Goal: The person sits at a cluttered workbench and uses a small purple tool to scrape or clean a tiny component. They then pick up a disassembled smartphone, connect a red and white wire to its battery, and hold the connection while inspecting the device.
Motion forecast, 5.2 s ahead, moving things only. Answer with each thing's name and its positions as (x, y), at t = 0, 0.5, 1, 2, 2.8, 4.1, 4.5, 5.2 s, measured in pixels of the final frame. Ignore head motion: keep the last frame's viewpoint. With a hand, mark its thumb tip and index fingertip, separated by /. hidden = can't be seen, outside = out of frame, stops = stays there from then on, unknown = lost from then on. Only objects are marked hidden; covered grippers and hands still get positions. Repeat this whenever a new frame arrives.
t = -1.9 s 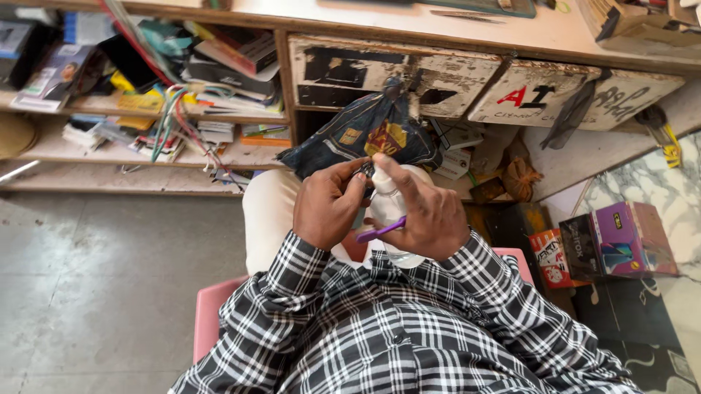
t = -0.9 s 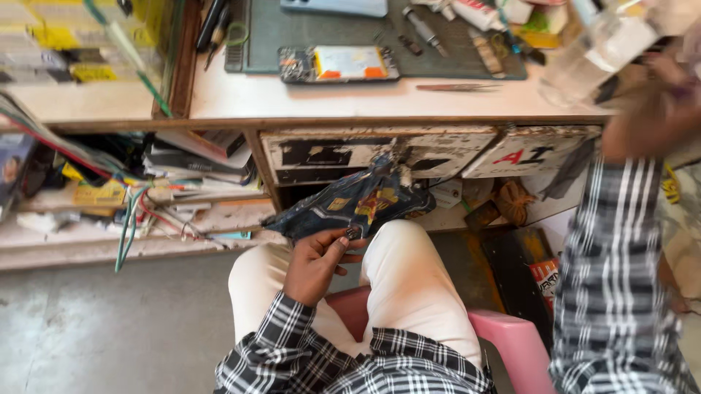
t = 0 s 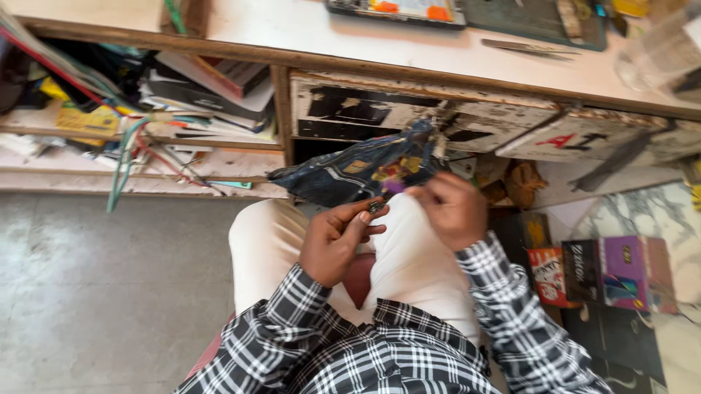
purple toothbrush: (414, 192) (409, 185) (405, 193) (397, 203) (408, 193) (409, 193) (385, 221) (403, 193)
tiny black circuit board: (376, 206) (379, 214) (364, 206) (369, 210) (371, 208) (365, 207) (368, 208) (366, 218)
left hand: (367, 214)/(382, 201) (367, 218)/(382, 204) (355, 212)/(369, 195) (361, 215)/(376, 199) (360, 214)/(374, 198) (357, 214)/(370, 198) (360, 217)/(373, 201) (355, 223)/(367, 207)
right hand: (402, 200)/(423, 211) (397, 197)/(419, 205) (394, 203)/(420, 205) (392, 205)/(417, 204) (394, 202)/(415, 205) (389, 205)/(412, 205) (390, 204)/(413, 203) (389, 203)/(407, 206)

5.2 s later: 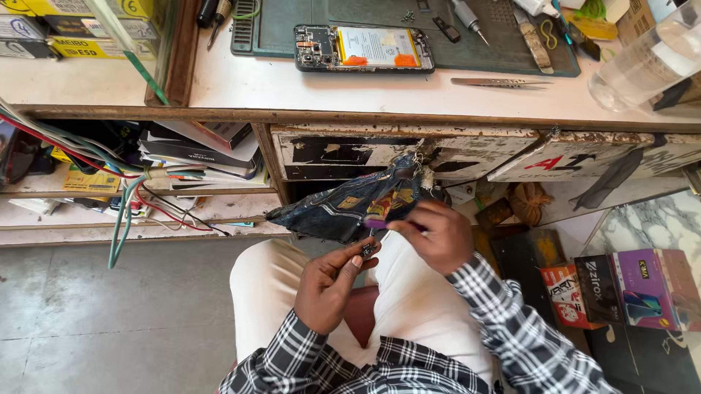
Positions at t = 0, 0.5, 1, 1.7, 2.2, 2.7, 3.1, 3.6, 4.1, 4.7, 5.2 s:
purple toothbrush: (400, 225) (391, 235) (516, 139) (566, 47) stops
tiny black circuit board: (368, 251) (360, 247) (345, 234) (358, 233) (415, 225) (400, 229) (383, 240) (379, 245) (378, 248) (397, 235) (388, 236)
opened smartphone with exposed battery: (364, 49) (364, 49) (364, 49) (364, 49) (364, 49) (358, 51) (355, 39) (344, 54) (350, 53) (335, 251) (359, 288)
left hand: (357, 257)/(368, 240) (353, 254)/(367, 238) (335, 241)/(349, 225) (347, 237)/(346, 203) (410, 226)/(412, 190) (365, 85)/(354, 11) (357, 81)/(333, 18) (351, 88)/(324, 34) (355, 89)/(326, 44) (356, 269)/(324, 214) (358, 268)/(354, 260)
right hand: (389, 235)/(408, 236) (385, 237)/(405, 237) (519, 144)/(511, 155) (463, 133)/(464, 128) (426, 230)/(423, 223) (408, 230)/(402, 219) (391, 243)/(384, 231) (385, 248)/(379, 238) (383, 252)/(377, 241) (399, 237)/(393, 220) (388, 245)/(383, 228)

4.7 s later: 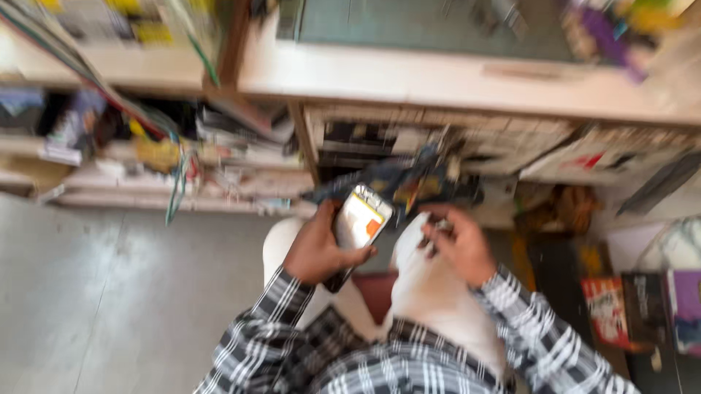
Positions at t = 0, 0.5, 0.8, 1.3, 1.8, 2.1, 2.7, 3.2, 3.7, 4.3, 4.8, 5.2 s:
tiny black circuit board: (423, 227) (414, 227) (412, 229) (403, 232) (398, 234) (397, 236) (387, 233) (390, 235) (387, 236) stops
opened smartphone with exposed battery: (355, 231) (378, 272) (385, 275) (385, 275) (385, 274) (384, 275) (381, 276) (382, 276) (381, 277) stops
left hand: (376, 252)/(352, 198) (381, 254)/(379, 246) (387, 255)/(382, 251) (387, 250)/(385, 250) (388, 251)/(381, 256) (389, 252)/(384, 257) (384, 250)/(381, 256) (385, 252)/(382, 256) (384, 253)/(381, 256) stops
right hand: (425, 228)/(421, 212) (413, 235)/(411, 218) (415, 237)/(414, 222) (411, 239)/(408, 226) (409, 240)/(409, 233) (407, 240)/(406, 232) (400, 246)/(395, 229) (403, 244)/(403, 232) (402, 249)/(399, 236) (398, 247)/(399, 238) stops

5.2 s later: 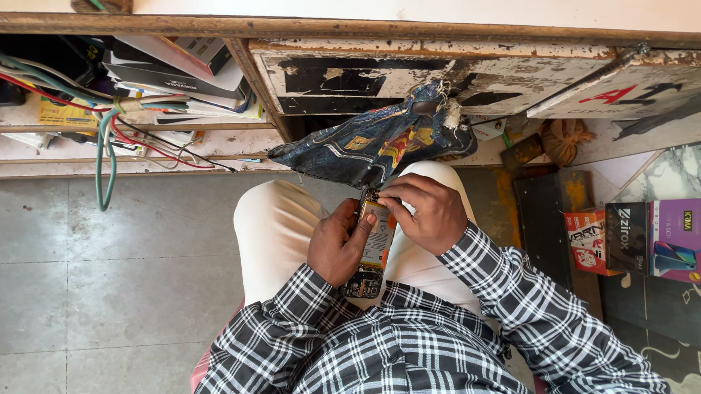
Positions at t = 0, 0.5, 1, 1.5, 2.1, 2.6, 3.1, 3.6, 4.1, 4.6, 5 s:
tiny black circuit board: (372, 196) (376, 198) (371, 204) (368, 204) (364, 210) (366, 209) (365, 204) (364, 192) hidden hidden hidden
opened smartphone with exposed battery: (371, 243) (371, 243) (367, 245) (364, 241) (364, 246) (367, 245) (368, 239) (367, 239) (367, 221) (356, 201) (359, 200)
left hand: (373, 214)/(366, 216) (374, 217)/(368, 213) (372, 213)/(358, 226) (365, 210)/(356, 222) (363, 215)/(357, 225) (364, 214)/(360, 226) (363, 208)/(366, 215) (361, 200)/(370, 205) (342, 185)/(355, 184) (323, 175)/(336, 174) (328, 175)/(338, 175)
right hand: (384, 202)/(385, 194) (385, 201)/(387, 190) (382, 208)/(378, 201) (383, 210)/(372, 199) (380, 217)/(369, 206) (382, 215)/(371, 203) (393, 198)/(380, 196) (393, 200)/(382, 187) (387, 199)/(373, 180) (371, 234)/(359, 193) (372, 231)/(362, 192)

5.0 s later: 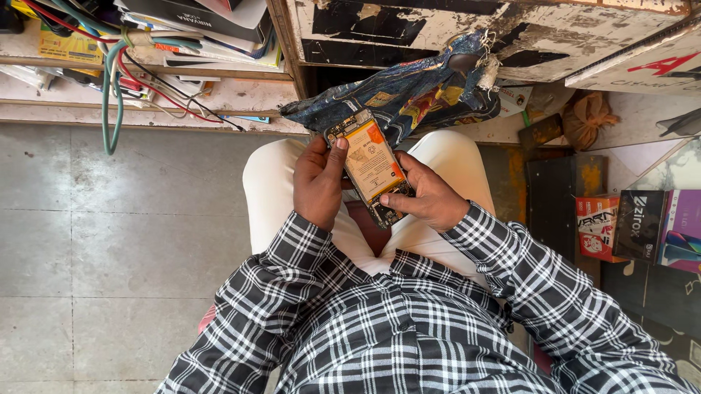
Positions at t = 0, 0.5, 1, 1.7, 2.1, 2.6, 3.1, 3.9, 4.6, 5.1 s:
opened smartphone with exposed battery: (370, 167) (363, 160) (361, 157) (364, 160) (364, 159) (362, 159) (366, 160) (399, 146) (407, 150) (408, 153)
left hand: (341, 139)/(351, 139) (329, 134)/(342, 127) (315, 141)/(330, 125) (325, 143)/(340, 131) (328, 142)/(342, 131) (325, 141)/(339, 129) (332, 144)/(344, 131) (365, 173)/(361, 148) (375, 182)/(368, 170) (376, 183)/(369, 173)
right hand: (382, 200)/(373, 159) (384, 197)/(373, 155) (376, 205)/(373, 176) (377, 201)/(371, 183) (377, 199)/(370, 182) (374, 204)/(367, 181) (377, 199)/(370, 178) (447, 136)/(451, 108) (435, 158)/(444, 128) (437, 157)/(446, 128)

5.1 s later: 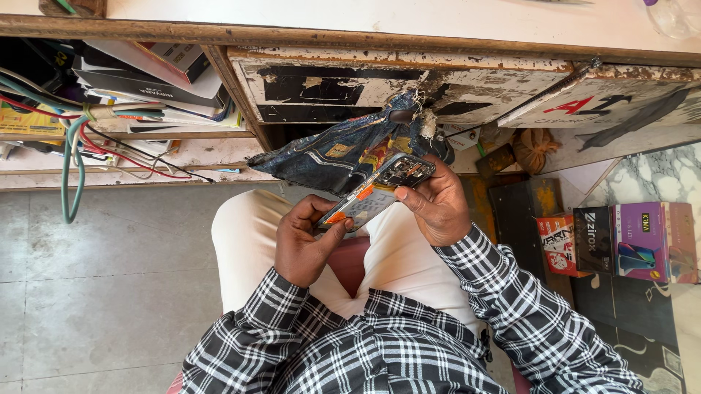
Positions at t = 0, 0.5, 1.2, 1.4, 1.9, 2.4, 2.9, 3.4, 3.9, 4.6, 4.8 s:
opened smartphone with exposed battery: (375, 193) (375, 192) (377, 197) (378, 195) (372, 187) (370, 169) (348, 172) (347, 199) (336, 206) (238, 208) (155, 238)
left hand: (347, 224)/(339, 215) (348, 222)/(340, 212) (353, 225)/(344, 218) (352, 225)/(344, 218) (347, 209)/(342, 189) (333, 187)/(336, 160) (318, 202)/(334, 177) (326, 192)/(337, 194) (315, 195)/(325, 187) (192, 184)/(209, 189) (91, 221)/(109, 212)
right hand: (401, 194)/(406, 167) (400, 193)/(404, 162) (402, 194)/(401, 177) (401, 193)/(400, 175) (405, 187)/(399, 167) (399, 182)/(391, 158) (375, 195)/(363, 172) (352, 232)/(344, 203) (340, 241)/(336, 210) (298, 208)/(291, 199) (231, 195)/(231, 184)

